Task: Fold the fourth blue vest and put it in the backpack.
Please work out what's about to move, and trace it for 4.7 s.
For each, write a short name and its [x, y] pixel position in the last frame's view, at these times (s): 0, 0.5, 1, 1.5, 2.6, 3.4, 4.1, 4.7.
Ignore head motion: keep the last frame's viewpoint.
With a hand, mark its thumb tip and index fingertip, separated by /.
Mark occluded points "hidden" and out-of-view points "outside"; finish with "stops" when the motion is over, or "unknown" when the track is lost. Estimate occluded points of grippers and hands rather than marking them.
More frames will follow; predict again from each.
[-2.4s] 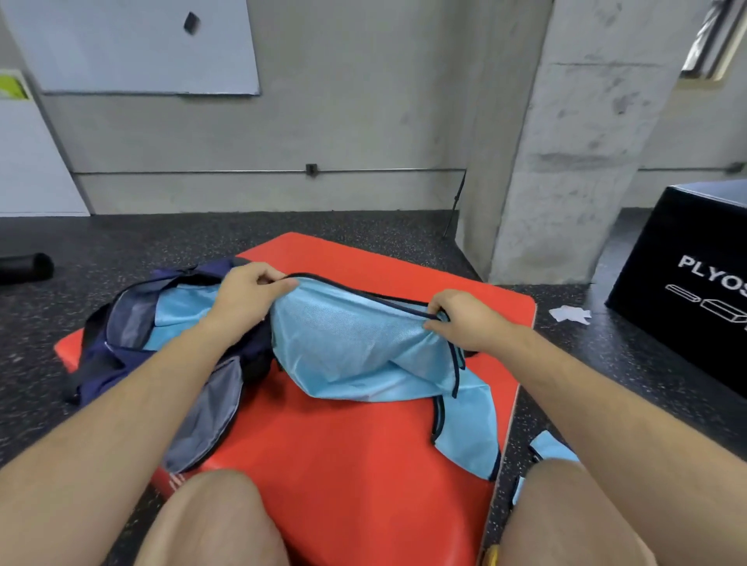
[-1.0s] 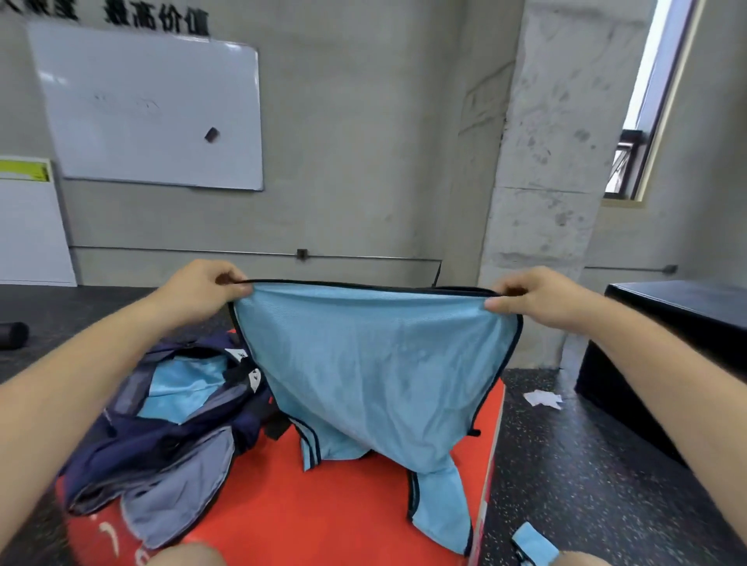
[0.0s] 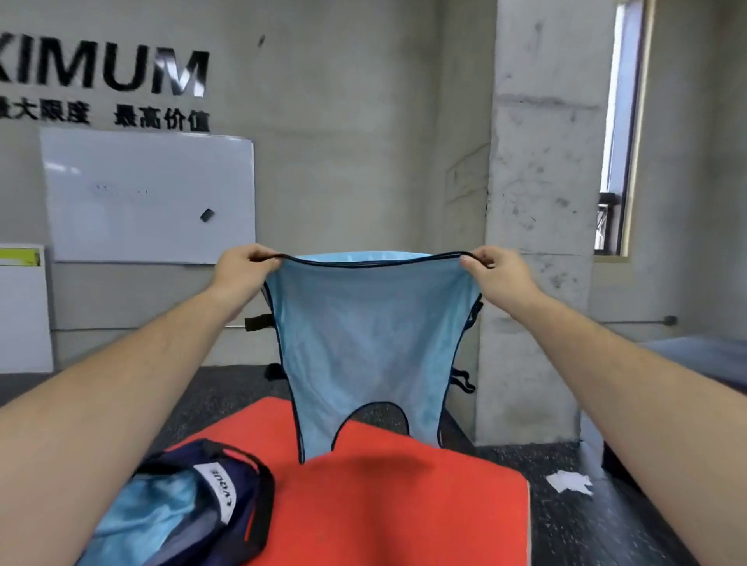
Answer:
light blue vest with black trim: [371, 338] [372, 540] outside outside outside outside outside outside
left hand: [278, 261]/[281, 257] outside outside outside outside outside outside outside
right hand: [462, 257]/[464, 268] outside outside outside outside outside outside outside

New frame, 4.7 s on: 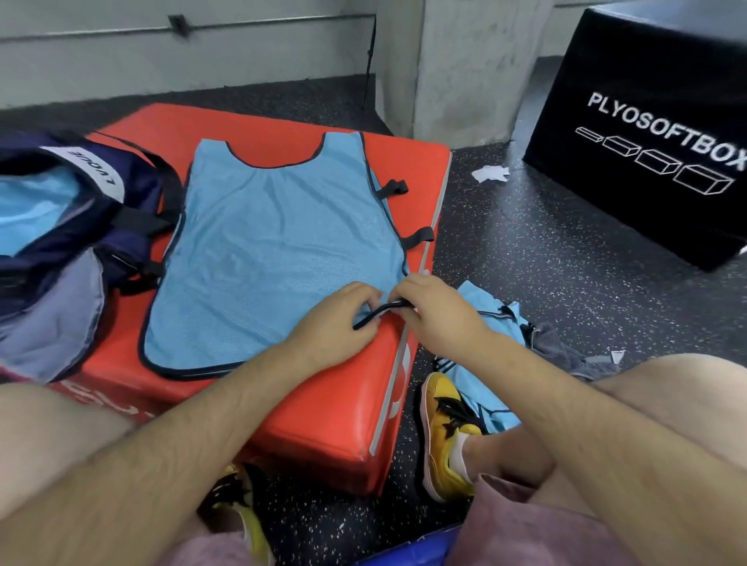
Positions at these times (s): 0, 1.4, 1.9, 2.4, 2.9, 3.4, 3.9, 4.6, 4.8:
light blue vest with black trim: [280, 251] [289, 269] [299, 261] [304, 261] [310, 262] [308, 261] [307, 259] [240, 73] [226, 78]
left hand: [375, 319]/[377, 313] [117, 243]/[111, 262] [175, 197]/[165, 208] [198, 195]/[194, 204] [201, 194]/[199, 198] [198, 196]/[198, 196] [196, 188]/[198, 184] outside/[39, 1] outside
right hand: [400, 309]/[396, 309] [435, 195]/[438, 197] [389, 166]/[397, 177] [371, 170]/[379, 176] [371, 178]/[380, 183] [368, 177]/[373, 179] [378, 174]/[372, 165] [421, 1]/[373, 16] outside

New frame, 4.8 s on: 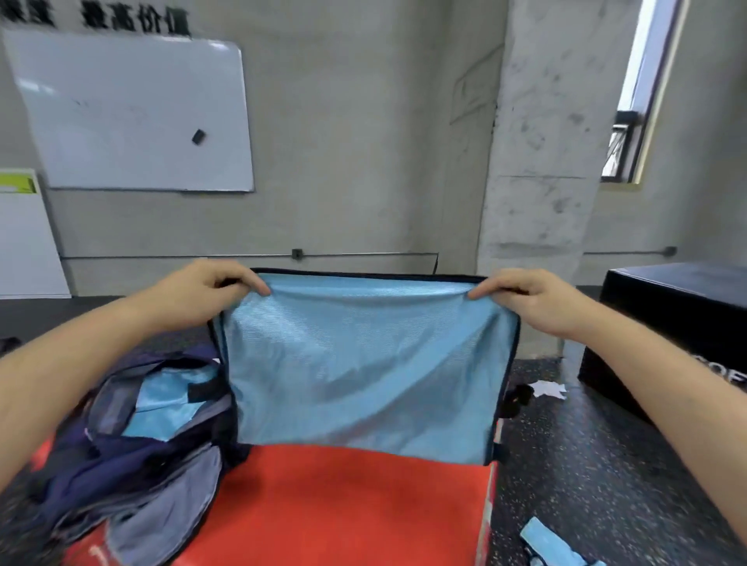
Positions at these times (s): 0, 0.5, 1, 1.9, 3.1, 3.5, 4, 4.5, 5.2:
light blue vest with black trim: [368, 364] [359, 395] [369, 379] [376, 455] [388, 468] [392, 462] [393, 467] [377, 479] [383, 486]
left hand: [246, 291]/[268, 294] [250, 316]/[275, 322] [274, 394]/[284, 379] [340, 490]/[334, 471] [268, 476]/[282, 445] [315, 429]/[319, 409] [314, 427]/[311, 402] [355, 426]/[354, 404] [405, 433]/[404, 410]
right hand: [490, 298]/[471, 297] [469, 315]/[443, 327] [463, 396]/[451, 380] [417, 476]/[426, 475] [317, 466]/[324, 450] [318, 442]/[321, 412] [322, 434]/[324, 415] [397, 423]/[401, 406] [431, 425]/[437, 405]

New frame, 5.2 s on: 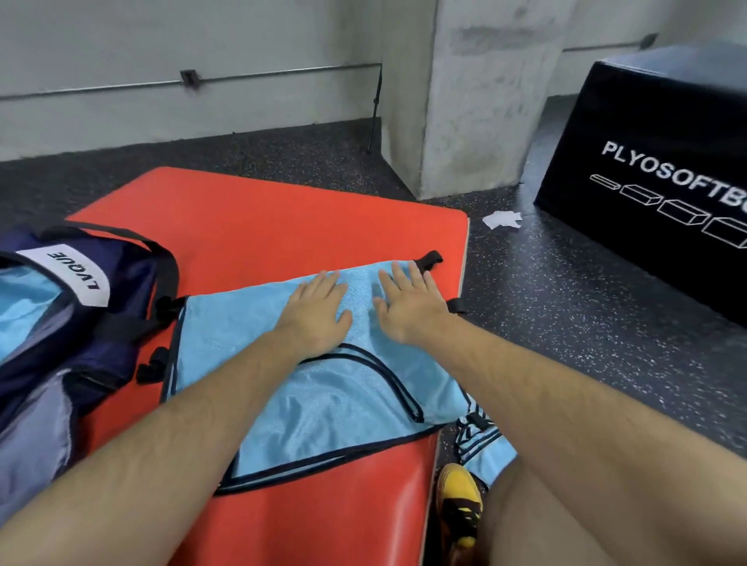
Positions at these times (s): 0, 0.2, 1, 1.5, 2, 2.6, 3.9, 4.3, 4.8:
light blue vest with black trim: [327, 371] [330, 372] [316, 324] [314, 330] [302, 362] [282, 377] [271, 401] stops
left hand: [347, 308]/[345, 279] [376, 309]/[385, 278] [316, 264]/[320, 254] [286, 318]/[275, 283] [277, 391]/[252, 358] [266, 410]/[245, 365] [252, 501]/[274, 446] [126, 562]/[166, 535] [165, 541]/[172, 527]
right hand: [379, 295]/[386, 267] [384, 305]/[391, 277] [324, 287]/[330, 263] [297, 328]/[304, 293] [290, 390]/[274, 358] [281, 427]/[274, 381] [350, 495]/[331, 461] [400, 474]/[386, 456] [389, 444]/[389, 449]

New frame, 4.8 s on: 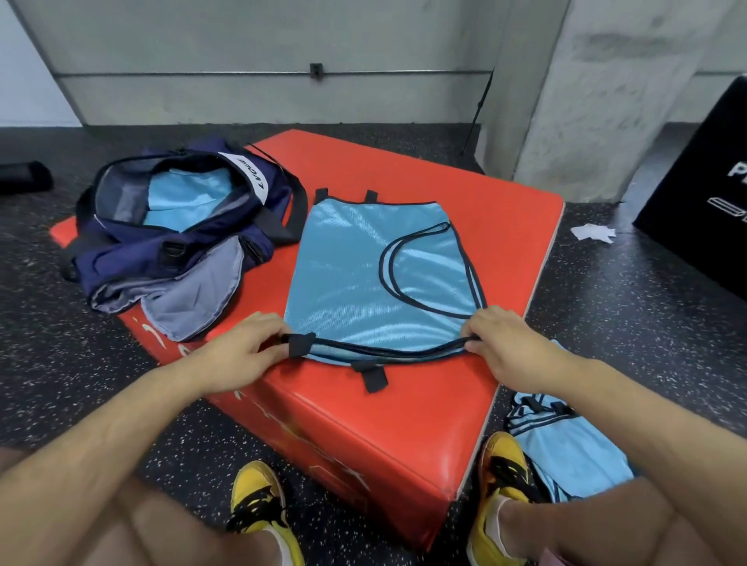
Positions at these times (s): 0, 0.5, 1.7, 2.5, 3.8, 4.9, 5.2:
light blue vest with black trim: [383, 280] [384, 271] [389, 287] [394, 283] [387, 285] [385, 307] [382, 299]
left hand: [296, 350]/[295, 351] [313, 267]/[296, 290] [291, 263]/[280, 257] [314, 247]/[328, 235] [368, 254]/[357, 234] [376, 243]/[367, 223] [376, 241]/[372, 222]
right hand: [466, 344]/[466, 346] [447, 266]/[455, 274] [477, 270]/[457, 274] [474, 253]/[454, 238] [387, 248]/[371, 234] [388, 240]/[391, 223] [397, 239]/[404, 218]

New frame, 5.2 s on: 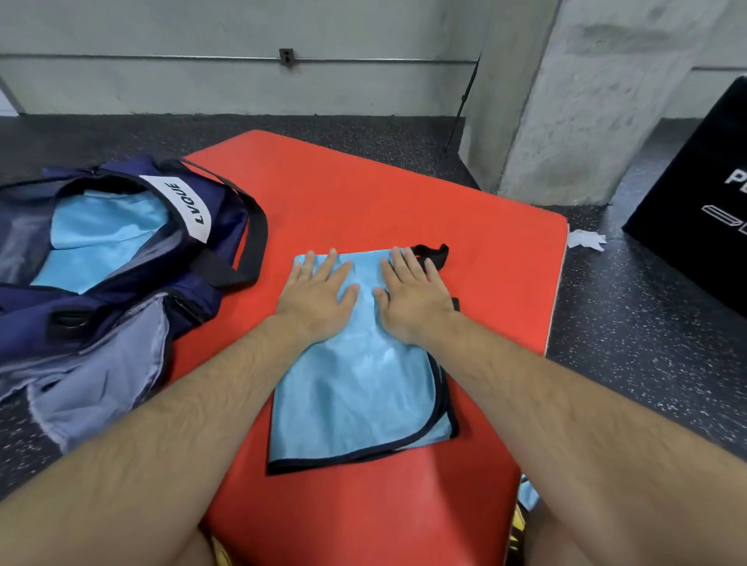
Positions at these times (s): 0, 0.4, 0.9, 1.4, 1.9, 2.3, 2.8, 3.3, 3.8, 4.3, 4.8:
light blue vest with black trim: [362, 359] [357, 346] [351, 353] [361, 367] [358, 370] [359, 364] [358, 369] [347, 356] [350, 371] [353, 348] [354, 350]
left hand: [354, 286]/[348, 259] [359, 338]/[358, 305] [378, 386]/[365, 337] [350, 431]/[342, 367] [367, 482]/[379, 413] [340, 462]/[341, 446] [286, 415]/[289, 388] [291, 347]/[281, 332] [278, 369]/[284, 335] [299, 339]/[294, 299] [357, 332]/[367, 297]
right hand: [379, 286]/[388, 255] [371, 353]/[368, 306] [389, 383]/[383, 336] [421, 425]/[415, 366] [414, 464]/[391, 418] [417, 447]/[411, 423] [442, 403]/[434, 376] [392, 366]/[402, 363] [408, 360]/[395, 342] [404, 331]/[397, 301] [364, 338]/[378, 300]

